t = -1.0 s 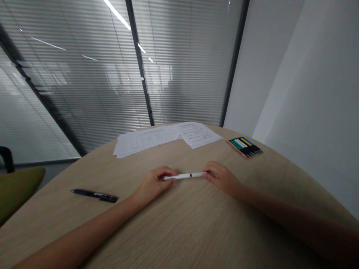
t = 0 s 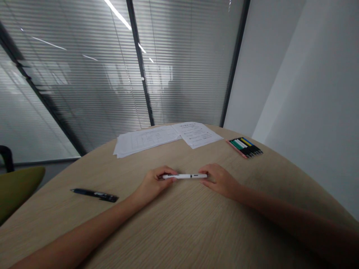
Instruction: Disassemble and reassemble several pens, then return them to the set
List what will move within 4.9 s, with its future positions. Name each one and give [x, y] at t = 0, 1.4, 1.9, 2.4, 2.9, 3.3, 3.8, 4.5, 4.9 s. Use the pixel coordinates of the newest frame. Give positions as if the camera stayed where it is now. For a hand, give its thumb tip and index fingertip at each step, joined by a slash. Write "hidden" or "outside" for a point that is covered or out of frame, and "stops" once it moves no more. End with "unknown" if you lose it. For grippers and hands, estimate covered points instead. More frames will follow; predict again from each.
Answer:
white pen: [185, 176] [186, 178] [186, 178] [185, 176] [186, 179] [187, 181] [188, 182] [191, 187] [197, 204]
left hand: [175, 179]/[176, 178] [176, 182]/[179, 181] [175, 181]/[178, 180] [175, 179]/[176, 177] [176, 182]/[178, 180] [176, 185]/[183, 184] [177, 184]/[184, 180] [179, 192]/[187, 189] [184, 207]/[196, 205]
right hand: [202, 180]/[199, 175] [202, 180]/[200, 179] [202, 181]/[200, 177] [202, 182]/[199, 175] [202, 177]/[202, 179] [204, 178]/[205, 184] [200, 183]/[202, 181] [202, 182]/[205, 189] [195, 208]/[193, 201]

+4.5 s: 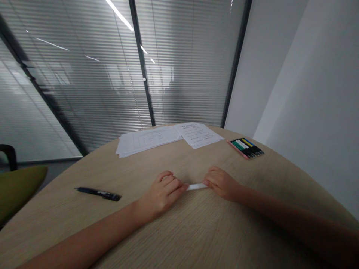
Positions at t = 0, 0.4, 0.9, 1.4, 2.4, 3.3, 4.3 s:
white pen: [192, 187] [198, 204] [214, 166] [223, 159] [230, 168] [230, 166] [231, 169]
left hand: [181, 191]/[188, 189] [187, 206]/[198, 204] [183, 191]/[181, 167] [184, 193]/[184, 176] stops
right hand: [203, 182]/[206, 189] [197, 208]/[194, 200] [208, 158]/[204, 168] [220, 151]/[219, 150] [231, 137]/[236, 154] [233, 136]/[236, 156] [232, 137]/[235, 157]

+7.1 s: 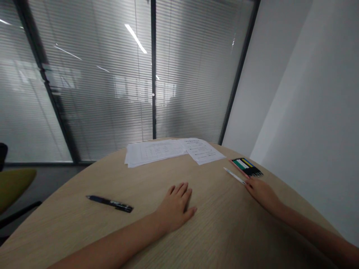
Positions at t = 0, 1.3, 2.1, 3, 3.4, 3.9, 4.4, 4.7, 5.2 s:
white pen: [236, 176] [236, 167] [241, 167] stops
black pen: [109, 203] [109, 203] [109, 203] [111, 205] [148, 193] [193, 177] [195, 173] [198, 176] [200, 178]
left hand: [195, 209]/[192, 191] [194, 210]/[191, 191] [183, 210]/[188, 194] [101, 205]/[115, 202] unknown
right hand: [246, 184]/[246, 187] [240, 172]/[238, 169] [215, 195]/[209, 184] [215, 196]/[209, 186] [215, 196]/[209, 185] [213, 192]/[207, 188] [212, 180]/[213, 189] [216, 175]/[217, 189] [218, 173]/[221, 185]

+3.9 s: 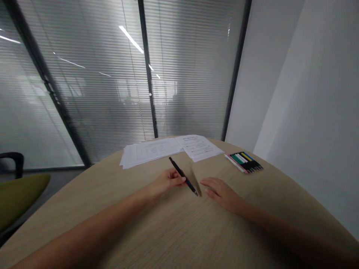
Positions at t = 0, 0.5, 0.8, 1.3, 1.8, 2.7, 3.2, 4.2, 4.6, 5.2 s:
black pen: [183, 176] [187, 172] [190, 175] [193, 177] [193, 177] [193, 174] [190, 175] [182, 186] [159, 177] [152, 171]
left hand: [187, 180]/[187, 178] [179, 173]/[177, 171] [179, 174]/[177, 176] [183, 179]/[179, 182] [181, 176]/[175, 183] [180, 174]/[178, 177] [176, 174]/[173, 184] [175, 167]/[182, 171] [162, 149]/[167, 159] [139, 136]/[166, 146]
right hand: [207, 190]/[201, 186] [206, 179]/[207, 188] [209, 173]/[211, 187] [212, 170]/[215, 183] [215, 173]/[217, 184] [212, 172]/[213, 183] [208, 177]/[207, 180] [201, 207]/[195, 207] [210, 180]/[205, 172] [209, 183]/[202, 176]

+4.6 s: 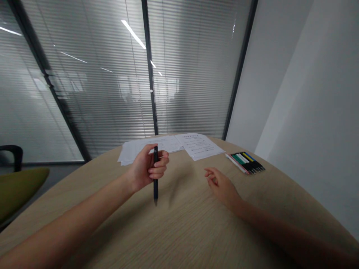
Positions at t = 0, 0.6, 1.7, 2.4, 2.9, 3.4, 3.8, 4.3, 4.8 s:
black pen: [156, 176] [149, 168] [148, 170] [149, 171] [172, 178] [185, 172] [192, 175] stops
left hand: [160, 146]/[165, 156] [136, 132]/[165, 143] [148, 142]/[160, 143] [150, 144]/[163, 144] [168, 154]/[176, 156] [180, 171]/[181, 168] [180, 179]/[179, 182] [178, 172]/[172, 181] [178, 173]/[177, 178]
right hand: [209, 179]/[204, 171] [208, 182]/[202, 175] [207, 184]/[199, 179] [206, 185]/[199, 180] [194, 205]/[188, 192] [202, 182]/[203, 181] [209, 169]/[213, 181] [208, 176]/[207, 176] [208, 173]/[209, 180]

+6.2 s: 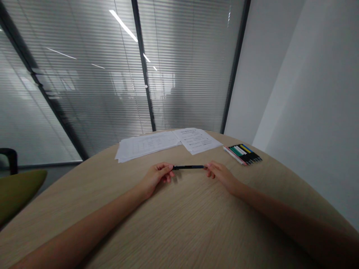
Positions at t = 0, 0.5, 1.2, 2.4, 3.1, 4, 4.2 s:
black pen: [186, 167] [186, 167] [174, 158] [186, 173] stops
small metal pen tip cone: hidden [206, 167] [208, 164] [209, 167] [199, 179] [194, 192] [195, 195]
left hand: [174, 167]/[174, 170] [175, 166]/[173, 171] [164, 159]/[163, 164] [175, 176]/[176, 176] [181, 181]/[181, 181] [195, 195]/[190, 198] [195, 196]/[191, 198]
right hand: [206, 166]/[204, 169] [205, 167]/[204, 166] [208, 166]/[207, 165] [211, 168]/[209, 168] [203, 179]/[201, 180] [197, 195]/[196, 195] [196, 196]/[196, 196]

